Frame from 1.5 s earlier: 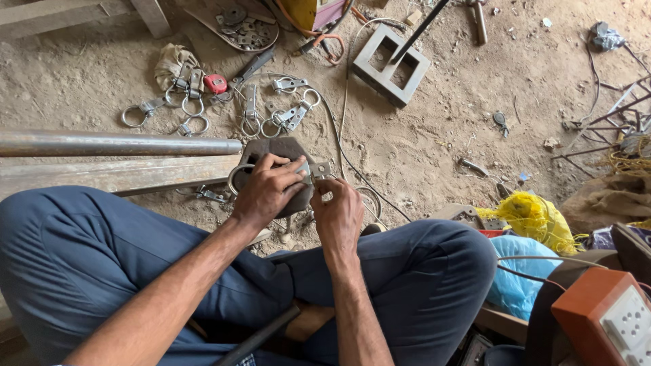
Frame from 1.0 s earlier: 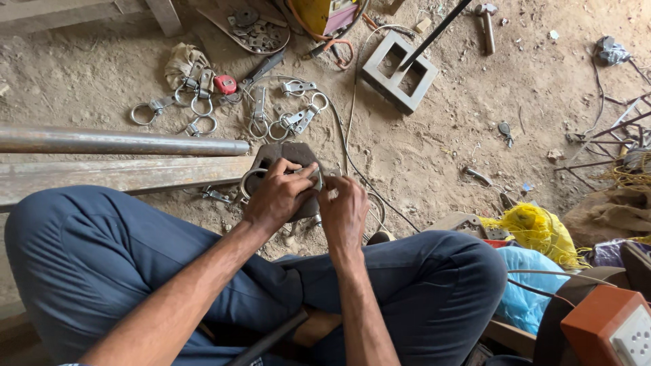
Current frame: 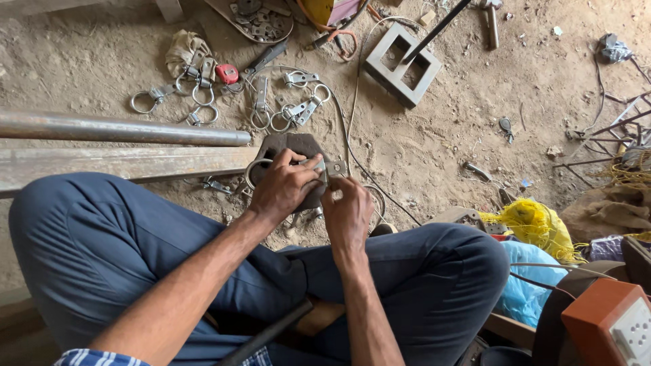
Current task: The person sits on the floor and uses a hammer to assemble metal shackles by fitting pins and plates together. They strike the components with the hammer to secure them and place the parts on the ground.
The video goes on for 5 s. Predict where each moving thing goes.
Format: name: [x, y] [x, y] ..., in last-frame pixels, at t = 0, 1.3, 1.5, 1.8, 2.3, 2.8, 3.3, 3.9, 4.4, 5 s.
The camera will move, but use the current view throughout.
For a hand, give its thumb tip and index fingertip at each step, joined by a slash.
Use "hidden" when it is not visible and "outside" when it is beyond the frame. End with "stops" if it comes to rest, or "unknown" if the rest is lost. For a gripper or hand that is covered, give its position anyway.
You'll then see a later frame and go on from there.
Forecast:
yellow hacksaw blade piece: [328, 181] [327, 175] [330, 178] [329, 178] [326, 186] [343, 184] [352, 182] [341, 184] [331, 184] [327, 184]
right hand: [329, 183]/[331, 177] [330, 185]/[332, 180] [331, 188]/[333, 184] [333, 186]/[335, 179] [330, 196]/[332, 186] [344, 188]/[347, 184] [351, 184]/[356, 183] [340, 186]/[344, 179] [328, 189]/[334, 180] [323, 188]/[328, 181]

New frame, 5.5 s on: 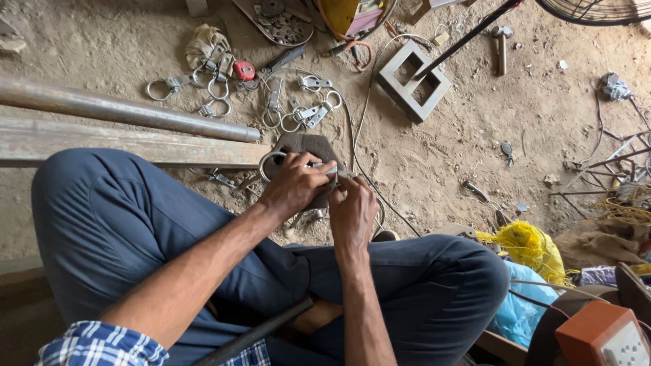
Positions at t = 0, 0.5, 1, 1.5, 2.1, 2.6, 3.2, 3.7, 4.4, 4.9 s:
yellow hacksaw blade piece: [337, 181] [336, 188] [338, 180] [364, 197] [362, 196] [359, 196] [354, 200] [357, 198] [362, 194] [369, 192]
metal shackle with ring and plate: [312, 168] [311, 169] [314, 168] [313, 174] [314, 179] stops
left hand: [328, 182]/[331, 177] [329, 184]/[330, 177] [330, 185]/[330, 178] [331, 186]/[332, 165] [334, 194]/[334, 178] [332, 197]/[333, 183] [339, 191]/[336, 178] [340, 194]/[339, 178] [343, 197]/[338, 180] [345, 194]/[340, 178]
right hand: [338, 190]/[339, 180] [338, 192]/[339, 182] [337, 192]/[340, 185] [364, 196]/[371, 187] [362, 191]/[369, 183] [361, 192]/[368, 182] [355, 193]/[368, 179] [357, 195]/[371, 179] [366, 192]/[376, 180] [371, 191]/[379, 180]

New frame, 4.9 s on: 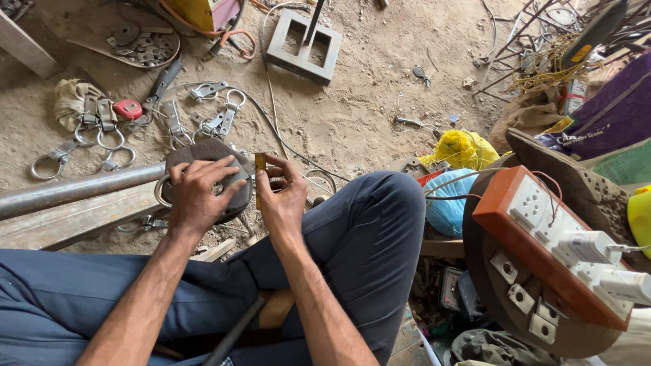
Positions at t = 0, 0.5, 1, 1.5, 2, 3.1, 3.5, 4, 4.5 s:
yellow hacksaw blade piece: [260, 173] [259, 170] [262, 180] [255, 188] [200, 218] [200, 217] [199, 217] [206, 211] [271, 181]
left hand: [246, 186]/[235, 172] [242, 187]/[232, 175] [246, 189]/[235, 174] [246, 188]/[237, 179] [224, 175]/[213, 167] [226, 176]/[214, 168] [225, 176]/[213, 168] [222, 173]/[212, 167] [234, 189]/[225, 172]
right hand: [260, 171]/[266, 157] [256, 172]/[260, 162] [259, 176]/[260, 168] [253, 182]/[257, 173] [207, 225]/[203, 215] [205, 224]/[200, 210] [204, 225]/[199, 210] [209, 217]/[208, 205] [282, 168]/[280, 166]

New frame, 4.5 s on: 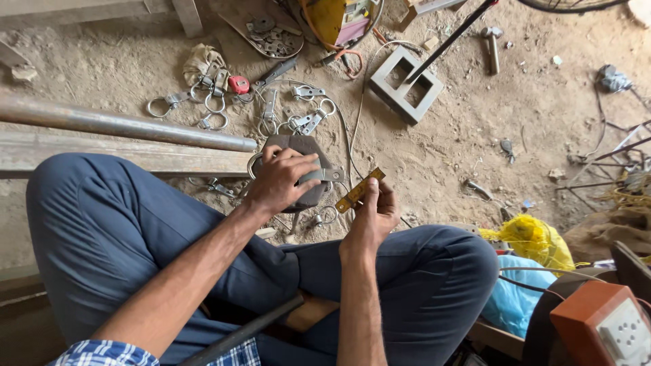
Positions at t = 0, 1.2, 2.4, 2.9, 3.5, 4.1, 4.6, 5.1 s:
yellow hacksaw blade piece: [359, 190] [339, 170] [323, 177] [323, 179] [322, 180] [325, 175] [324, 175] [331, 186]
right hand: [375, 183]/[371, 180] [341, 170]/[344, 166] [320, 176]/[324, 175] [322, 180]/[325, 178] [322, 181]/[325, 181] [323, 173]/[326, 170] [321, 171]/[324, 172] [328, 178]/[331, 177]

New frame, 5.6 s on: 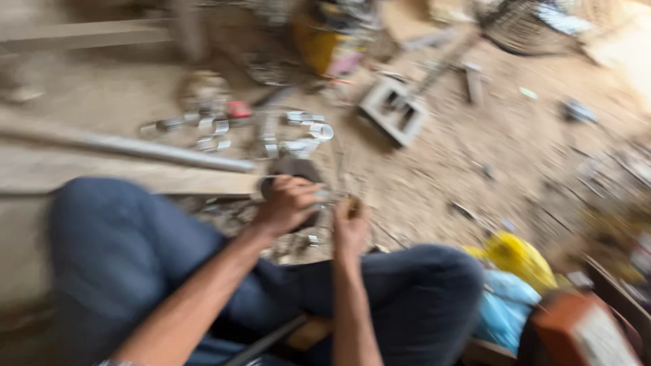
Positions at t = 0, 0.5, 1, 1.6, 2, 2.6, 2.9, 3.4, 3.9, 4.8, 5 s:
yellow hacksaw blade piece: [352, 208] [343, 200] [341, 200] [346, 202] [345, 206] [353, 204] [353, 203] [365, 201] [364, 194] [325, 195] [320, 197]
left hand: [317, 211]/[321, 201] [319, 203]/[319, 187] [324, 201]/[323, 187] [320, 208]/[318, 194] [321, 209]/[319, 195] [323, 210]/[320, 195] [322, 209]/[320, 193] [313, 210]/[311, 196] stops
right hand: [344, 199]/[346, 199] [341, 196]/[343, 194] [340, 196]/[345, 189] [336, 204]/[341, 197] [338, 207]/[341, 199] [343, 203]/[346, 197] [346, 199]/[351, 196] [368, 205]/[365, 202] [360, 200]/[366, 191] [326, 200]/[331, 193] [323, 199]/[324, 192]

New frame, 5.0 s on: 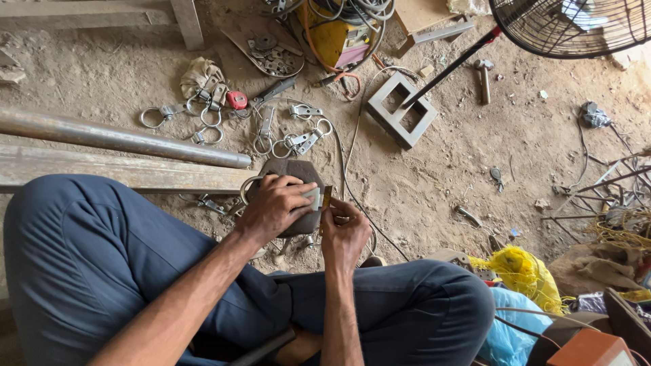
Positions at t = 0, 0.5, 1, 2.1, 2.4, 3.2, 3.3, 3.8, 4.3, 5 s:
yellow hacksaw blade piece: [325, 203] [325, 201] [325, 202] [323, 195] [320, 197] [321, 197] [319, 195] [321, 192] [314, 213] [438, 344]
left hand: [312, 211]/[312, 202] [312, 211]/[312, 202] [312, 210]/[313, 200] [310, 208]/[311, 202] [309, 209]/[309, 204] [308, 201]/[309, 201] [307, 203]/[310, 200] [308, 205]/[306, 204] [311, 205]/[308, 199] [339, 249]/[344, 226]
right hand: [328, 206]/[330, 198] [326, 207]/[330, 200] [325, 208]/[328, 202] [319, 203]/[321, 203] [316, 204]/[320, 203] [319, 202]/[321, 205] [318, 202]/[320, 200] [318, 201]/[322, 198] [314, 217]/[320, 213] [439, 355]/[447, 338]

